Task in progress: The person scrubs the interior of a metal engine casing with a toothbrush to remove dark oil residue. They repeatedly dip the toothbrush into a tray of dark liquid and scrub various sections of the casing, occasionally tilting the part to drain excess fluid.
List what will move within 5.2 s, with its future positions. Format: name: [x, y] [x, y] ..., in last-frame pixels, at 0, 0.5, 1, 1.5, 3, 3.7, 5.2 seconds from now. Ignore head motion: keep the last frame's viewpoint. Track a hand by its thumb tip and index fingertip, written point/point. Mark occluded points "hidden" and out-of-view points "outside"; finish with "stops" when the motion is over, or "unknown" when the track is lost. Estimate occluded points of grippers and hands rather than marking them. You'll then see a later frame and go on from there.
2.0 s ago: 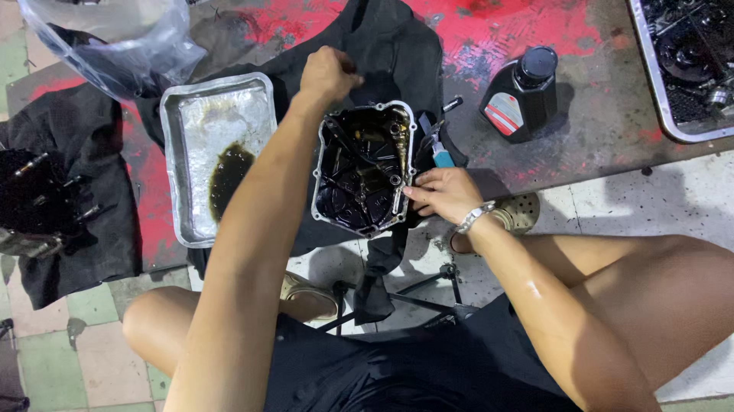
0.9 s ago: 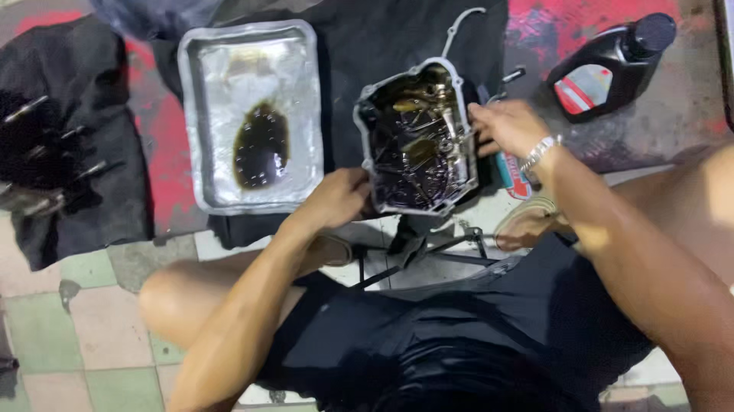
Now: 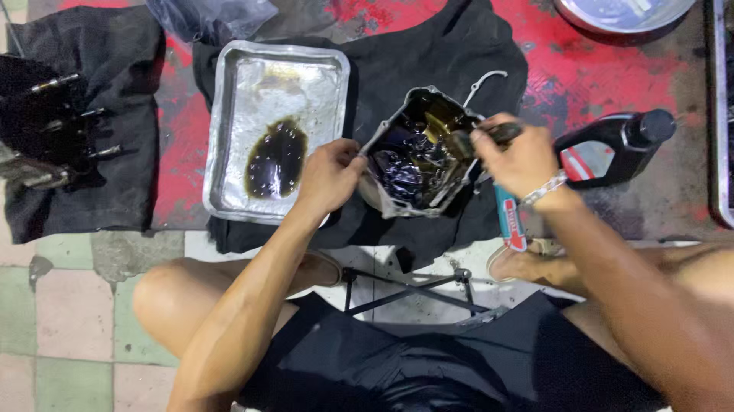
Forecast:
metal engine casing: [420, 152] [420, 146] [417, 141] [403, 109] [393, 105] [393, 100] [376, 102]
black-handled paintbrush: [482, 138] [467, 138] [470, 131] [475, 136] [435, 125] [415, 143] [402, 148]
left hand: [365, 159]/[359, 149] [363, 133]/[360, 117] [385, 175]/[359, 171] [395, 122]/[367, 83] [382, 141]/[352, 102] [385, 139]/[356, 99] [335, 104]/[313, 89]
right hand: [479, 136]/[482, 132] [459, 136]/[459, 131] [468, 126]/[470, 120] [471, 135]/[472, 124] [421, 134]/[436, 140] [413, 150]/[414, 139] [393, 153]/[395, 145]

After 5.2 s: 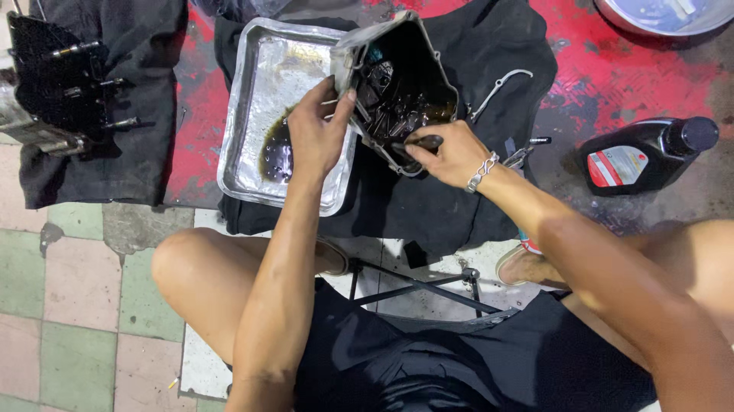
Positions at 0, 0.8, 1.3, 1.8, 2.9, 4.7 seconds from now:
metal engine casing: [398, 94] [418, 96] [420, 99] [420, 97] [441, 128] [445, 140]
black-handled paintbrush: [420, 142] [440, 139] [432, 154] [454, 133] [478, 147] [518, 146]
left hand: [356, 94]/[334, 77] [408, 114]/[379, 80] [408, 115]/[380, 82] [409, 116]/[379, 83] [376, 110]/[379, 117] [404, 120]/[390, 132]
right hand: [412, 148]/[413, 140] [433, 151]/[433, 141] [427, 158]/[429, 148] [447, 142]/[446, 132] [464, 157]/[469, 149] unknown

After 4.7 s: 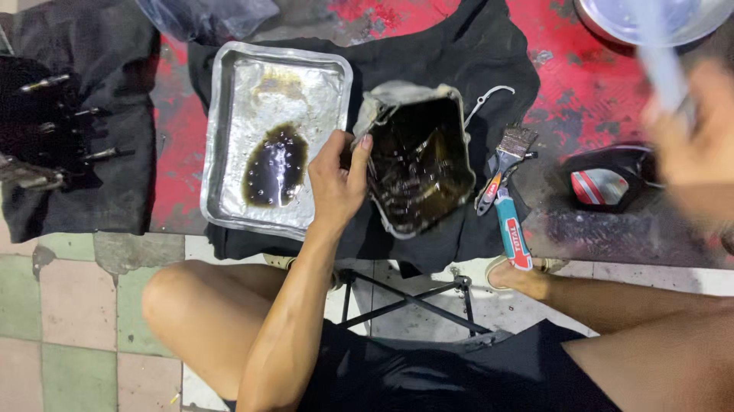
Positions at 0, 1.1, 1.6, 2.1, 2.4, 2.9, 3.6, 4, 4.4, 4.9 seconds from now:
metal engine casing: [417, 158] [402, 150] stops
pale blue toothbrush: hidden [443, 184] [429, 183] [430, 187] [423, 199] [442, 201] [430, 207] [443, 195] [448, 186] [439, 203]
left hand: [368, 139]/[355, 151] [387, 166]/[360, 167] [381, 154]/[354, 160] [386, 158]/[356, 165] [386, 162]/[358, 165] [369, 163]/[354, 155] [364, 165]/[354, 149] stops

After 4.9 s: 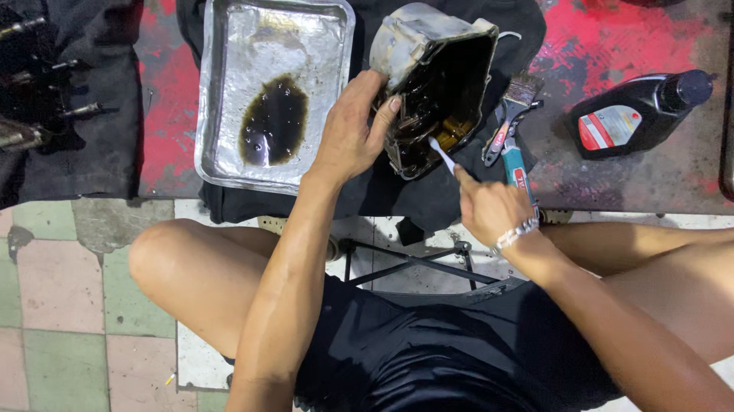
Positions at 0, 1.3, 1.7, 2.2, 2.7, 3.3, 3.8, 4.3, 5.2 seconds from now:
metal engine casing: [435, 87] [440, 83] [441, 85] [446, 87] [444, 85] [439, 78] [437, 79] [409, 127] [428, 103]
pale blue toothbrush: [448, 161] [465, 151] [462, 147] [472, 131] [482, 134] [506, 131] [483, 138] [433, 201] [439, 183]
left hand: [396, 100]/[384, 86] [407, 99]/[396, 79] [408, 96]/[396, 79] [419, 83]/[404, 70] [419, 67]/[404, 56] [424, 59]/[407, 45] [398, 49]/[385, 40] [423, 68]/[403, 58] [399, 187]/[373, 132]
right hand: [465, 194]/[456, 167] [481, 218]/[480, 154] [488, 190]/[478, 148] [499, 181]/[491, 137] [512, 188]/[501, 136] [542, 165]/[512, 129] [509, 168]/[498, 145] [449, 222]/[437, 198] [452, 203]/[445, 180]

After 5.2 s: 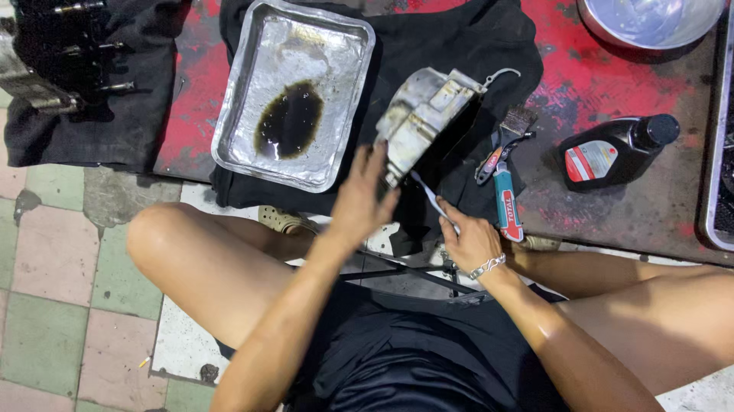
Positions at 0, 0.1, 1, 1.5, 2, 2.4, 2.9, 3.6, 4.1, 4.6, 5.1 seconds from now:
metal engine casing: [431, 124] [428, 116] [424, 109] [423, 107] [430, 113] [442, 114] [442, 117] [441, 114] stops
pale blue toothbrush: [434, 199] [441, 185] [407, 170] [449, 155] [449, 166] [449, 146] [444, 151] [439, 152] [421, 171] [421, 177] [431, 173]
left hand: [396, 196]/[379, 142] [377, 165]/[370, 110] [366, 146]/[364, 120] [364, 147]/[362, 121] [372, 143]/[375, 117] [386, 146]/[393, 116] [383, 140]/[389, 110] [375, 142]/[378, 112] [376, 144]/[379, 113] stops
right hand: [443, 220]/[439, 198] [449, 208]/[448, 185] [425, 190]/[423, 169] [443, 190]/[445, 167] [449, 189]/[452, 169] [448, 166]/[451, 154] [447, 159]/[449, 147] [436, 179]/[434, 159] [437, 204]/[438, 179] [432, 204]/[430, 182] [433, 199]/[434, 179]

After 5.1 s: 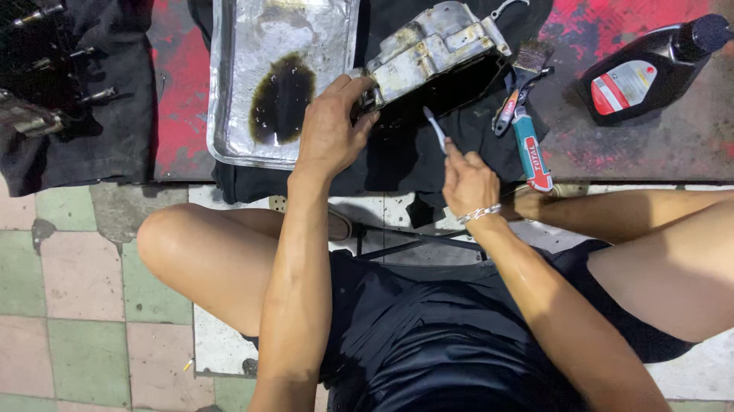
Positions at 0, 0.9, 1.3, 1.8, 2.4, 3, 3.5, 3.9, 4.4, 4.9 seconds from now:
metal engine casing: [438, 64] [439, 70] [439, 71] [441, 70] [441, 67] [437, 67] [437, 65] [403, 36] [405, 29] [408, 45]
pale blue toothbrush: [440, 135] [402, 158] [409, 166] [421, 127] [427, 119] [430, 127] [432, 128] [439, 113] [442, 112] [365, 157]
left hand: [376, 118]/[374, 83] [374, 120]/[374, 86] [375, 118]/[374, 83] [376, 118]/[374, 86] [377, 121]/[373, 88] [377, 120]/[374, 88] [374, 116]/[373, 83] [331, 40]/[329, 17] [331, 37]/[328, 11] [336, 53]/[333, 23]
right hand: [447, 163]/[444, 141] [408, 176]/[409, 160] [411, 181]/[413, 163] [430, 155]/[426, 135] [424, 150]/[420, 128] [437, 153]/[435, 142] [443, 151]/[440, 131] [444, 134]/[447, 113] [448, 134]/[449, 114] [384, 179]/[375, 152]

